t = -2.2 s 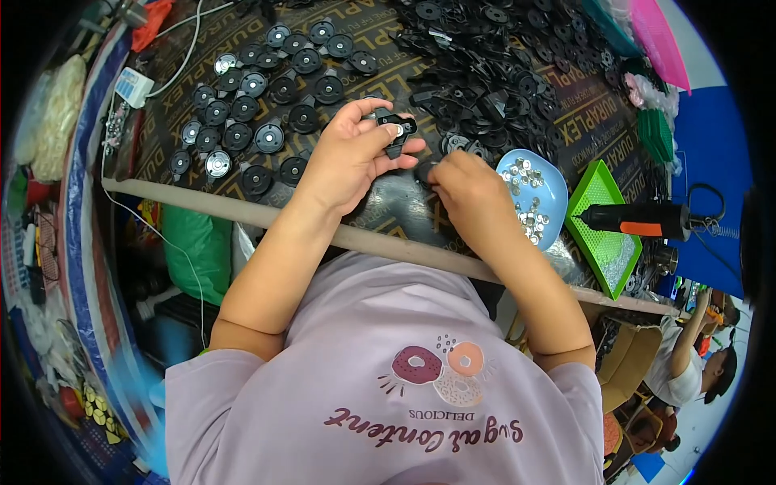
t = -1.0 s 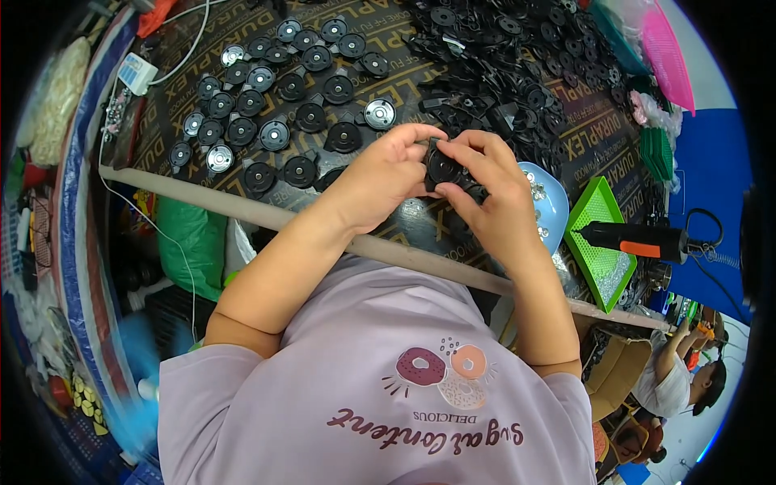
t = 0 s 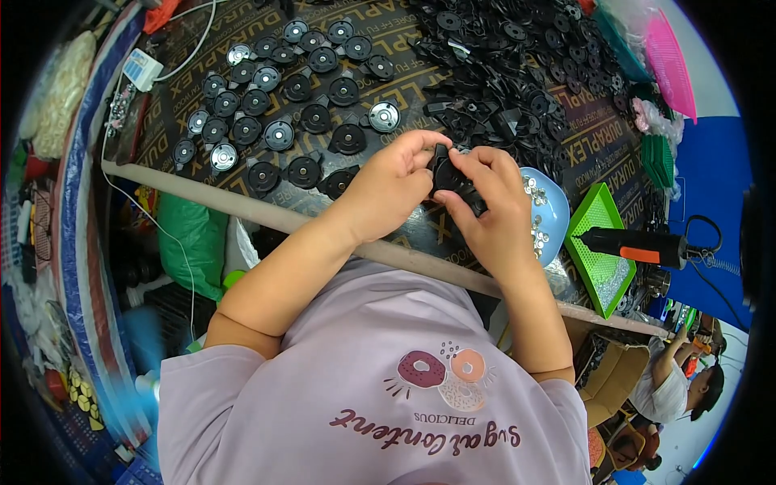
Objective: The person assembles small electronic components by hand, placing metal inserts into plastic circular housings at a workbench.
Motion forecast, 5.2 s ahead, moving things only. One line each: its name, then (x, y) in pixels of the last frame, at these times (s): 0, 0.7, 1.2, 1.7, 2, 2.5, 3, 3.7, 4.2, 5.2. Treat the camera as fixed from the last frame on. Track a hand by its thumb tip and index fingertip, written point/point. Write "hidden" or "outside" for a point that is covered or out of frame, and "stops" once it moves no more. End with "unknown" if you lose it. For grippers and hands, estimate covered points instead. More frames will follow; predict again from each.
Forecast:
black plastic housing base: (439, 167) (413, 107) (394, 35) (388, 39) stops
black plastic disc: (451, 173) (414, 107) hidden hidden hidden hidden hidden hidden hidden hidden
black plastic housing base: hidden hidden hidden hidden hidden (472, 138) (477, 185) (492, 185) (463, 176) (428, 153)
small silver metal insert: hidden hidden hidden hidden hidden hidden (513, 205) (496, 186) (465, 173) (431, 153)
left hand: (432, 178)/(448, 146) (416, 119)/(421, 99) (398, 32)/(392, 16) (448, 78)/(450, 61) (459, 120)/(472, 102) (485, 143)/(484, 127) (482, 185)/(500, 173) (494, 193)/(504, 172) (466, 171)/(467, 150) (430, 150)/(434, 129)
right hand: (447, 198)/(457, 157) (458, 227)/(466, 185) (434, 234)/(431, 220) (500, 132)/(517, 114) (513, 134)/(523, 129) (516, 207)/(524, 190) (516, 208)/(514, 206) (501, 189)/(502, 189) (517, 204)/(521, 195) (434, 230)/(434, 198)

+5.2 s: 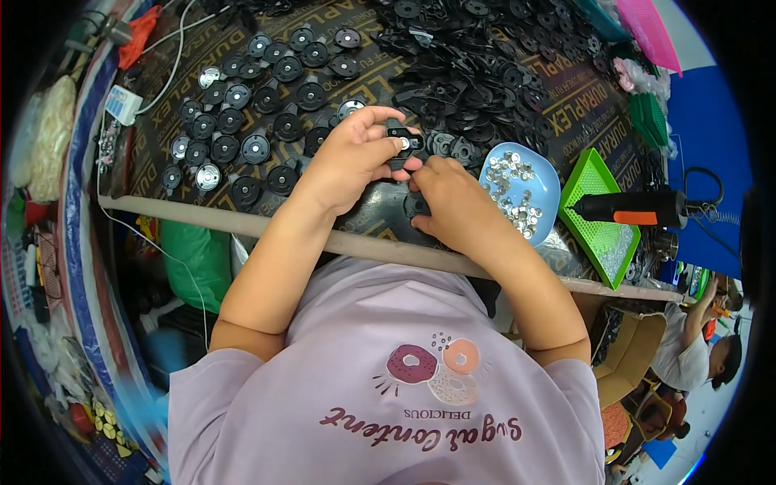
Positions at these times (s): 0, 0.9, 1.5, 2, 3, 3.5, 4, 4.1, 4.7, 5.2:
black plastic housing base: (401, 143) (391, 142) (401, 160) (384, 154) (388, 172) stops
black plastic disc: (417, 207) (421, 208) (424, 162) (391, 155) hidden hidden hidden hidden hidden hidden
black plastic housing base: hidden hidden hidden hidden hidden hidden (456, 154) (462, 156) (446, 139) (395, 129)
small silver metal insert: hidden hidden hidden hidden hidden hidden (483, 159) (476, 157) (438, 140) (406, 128)
left hand: (402, 140)/(404, 119) (386, 144)/(400, 118) (414, 158)/(427, 135) (388, 160)/(394, 138) (429, 118)/(430, 106) (435, 100)/(442, 90) (459, 143)/(456, 130) (459, 151)/(464, 132) (445, 144)/(446, 117) (397, 125)/(394, 103)
right hand: (422, 220)/(417, 188) (434, 226)/(423, 195) (428, 187)/(420, 145) (466, 162)/(468, 133) (492, 124)/(493, 117) (492, 188)/(493, 181) (495, 157)/(487, 152) (486, 155)/(478, 155) (472, 146)/(473, 143) (446, 165)/(448, 131)

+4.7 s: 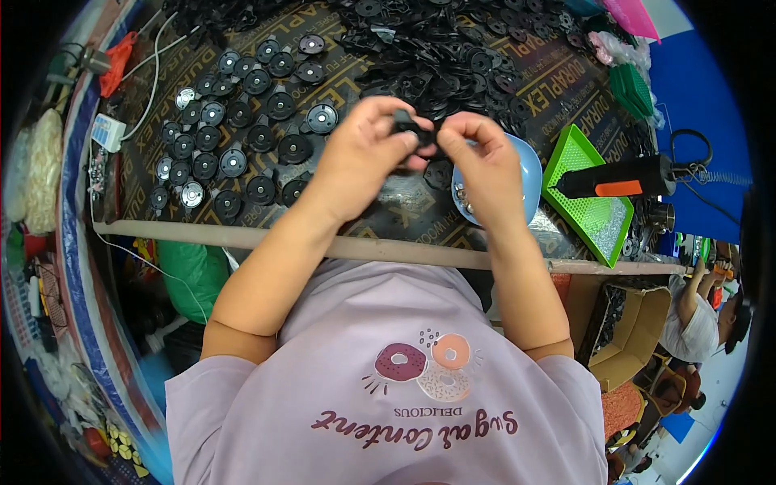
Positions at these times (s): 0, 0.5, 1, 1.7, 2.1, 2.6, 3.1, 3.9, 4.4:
black plastic housing base: (413, 132) (362, 128) (405, 139) (414, 150) (419, 150) (416, 146) (418, 148) (396, 153) (353, 217)
small silver metal insert: (406, 134) (374, 126) (407, 137) (416, 145) (422, 148) hidden hidden hidden hidden
black plastic disc: hidden (413, 140) (458, 116) (447, 122) (454, 127) (424, 142) (425, 146) (404, 153) hidden
left hand: (413, 137)/(412, 110) (364, 124)/(361, 103) (398, 123)/(417, 114) (411, 122)/(422, 127) (405, 119)/(426, 119) (394, 115)/(421, 111) (396, 119)/(424, 114) (401, 153)/(403, 126) (350, 222)/(358, 196)
right hand: (441, 135)/(442, 133) (421, 158)/(419, 124) (461, 137)/(461, 85) (443, 143)/(460, 105) (450, 143)/(465, 101) (429, 171)/(440, 143) (423, 171)/(431, 126) (406, 185)/(409, 137) (418, 160)/(412, 124)

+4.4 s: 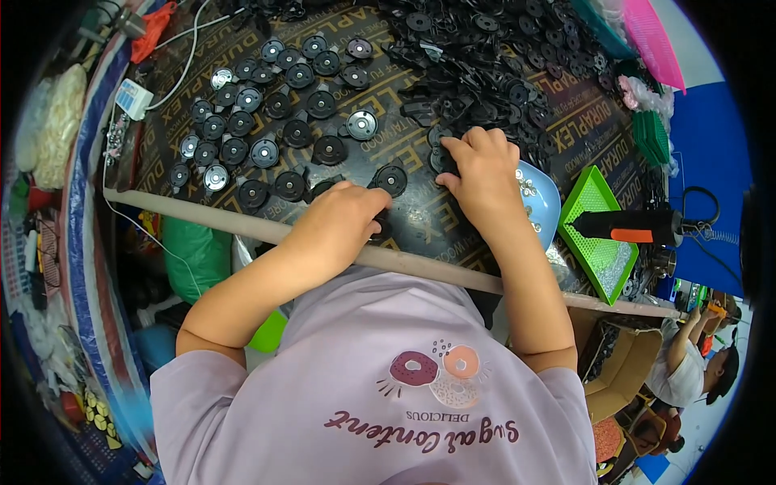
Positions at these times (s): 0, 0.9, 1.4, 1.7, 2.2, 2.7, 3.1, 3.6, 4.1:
black plastic housing base: hidden hidden (425, 114) (461, 154) (468, 175) (478, 176) (397, 118) (396, 122) (417, 137)
small silver metal insert: hidden hidden hidden hidden (502, 195) (482, 178) (400, 118) (397, 122) (417, 137)
black plastic disc: hidden (473, 170) (473, 170) (473, 170) (473, 170) (473, 170) (473, 170) (450, 162) (452, 164)
left hand: (374, 230)/(386, 206) (417, 130)/(424, 109) (431, 123)/(437, 103) (461, 148)/(455, 130) (468, 174)/(475, 150) (481, 185)/(489, 158) (403, 116)/(400, 94) (399, 118)/(405, 96) (408, 143)/(422, 112)
right hand: (447, 179)/(447, 144) (502, 225)/(513, 194) (522, 203)/(524, 199) (506, 206)/(507, 201) (507, 201)/(509, 196) (487, 179)/(490, 178) (484, 166)/(489, 150) (446, 170)/(465, 155) (453, 171)/(451, 147)

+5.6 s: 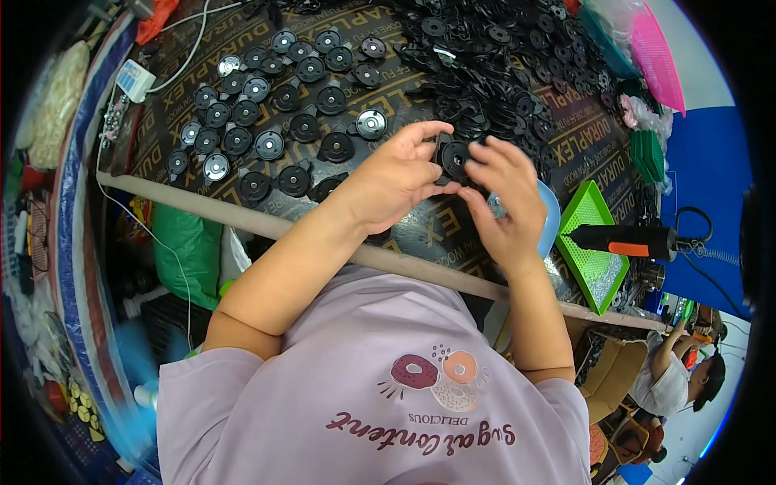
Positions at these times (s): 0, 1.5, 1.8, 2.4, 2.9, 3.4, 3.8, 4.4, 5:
black plastic housing base: (446, 159) hidden hidden (396, 111) stops
black plastic housing base: hidden hidden hidden (467, 156) (461, 173) (474, 183) (468, 182) (475, 190) (492, 190)
small silver metal insert: hidden hidden hidden hidden hidden (489, 212) (487, 193) (508, 196) (512, 195)
left hand: (443, 167)/(454, 130) (394, 112)/(393, 92) (422, 95)/(426, 79) (464, 150)/(459, 135) (457, 177)/(466, 154) (475, 190)/(479, 167) (469, 190)/(472, 160) (498, 201)/(500, 198) (488, 202)/(506, 185)
right hand: (463, 189)/(470, 165) (466, 118)/(459, 106) (500, 122)/(497, 119) (518, 166)/(517, 161) (507, 223)/(512, 220) (496, 211)/(488, 210) (497, 193)/(487, 182) (520, 189)/(491, 169) (520, 192)/(509, 187)

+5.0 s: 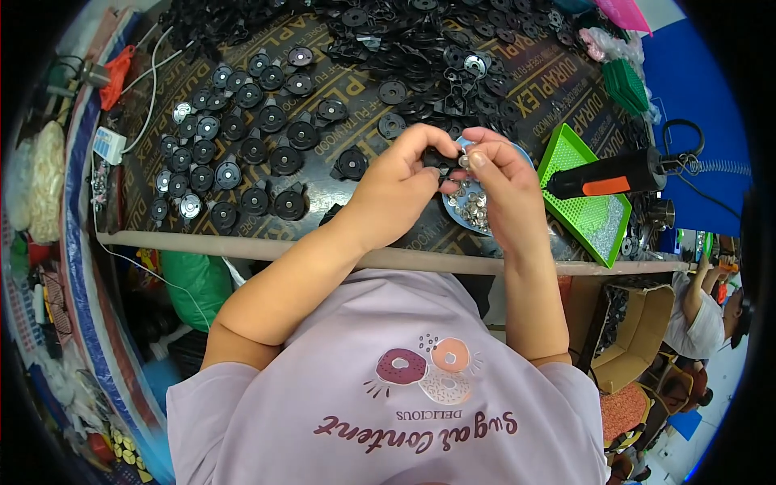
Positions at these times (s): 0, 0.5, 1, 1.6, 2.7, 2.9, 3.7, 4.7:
black plastic housing base: (440, 161) (430, 156) (340, 130) (343, 136) (356, 134) (357, 134) (390, 160) (399, 158)
small silver metal insert: (464, 161) (439, 158) (341, 129) (343, 136) (356, 134) (358, 134) hidden (403, 159)
black plastic disc: (428, 183) (428, 183) (428, 183) hidden hidden (392, 209) (398, 158) (456, 138)
left hand: (440, 175)/(453, 152) (436, 171)/(439, 135) (336, 127)/(335, 102) (336, 133)/(333, 111) (349, 130)/(347, 109) (350, 130)/(348, 110) (392, 162)/(397, 127) (397, 152)/(399, 130)
right hand: (472, 155)/(461, 154) (442, 153)/(445, 158) (438, 155)/(435, 140) (434, 192)/(433, 183) (407, 212)/(406, 207) (409, 224)/(399, 200) (411, 182)/(399, 136) (471, 154)/(448, 112)

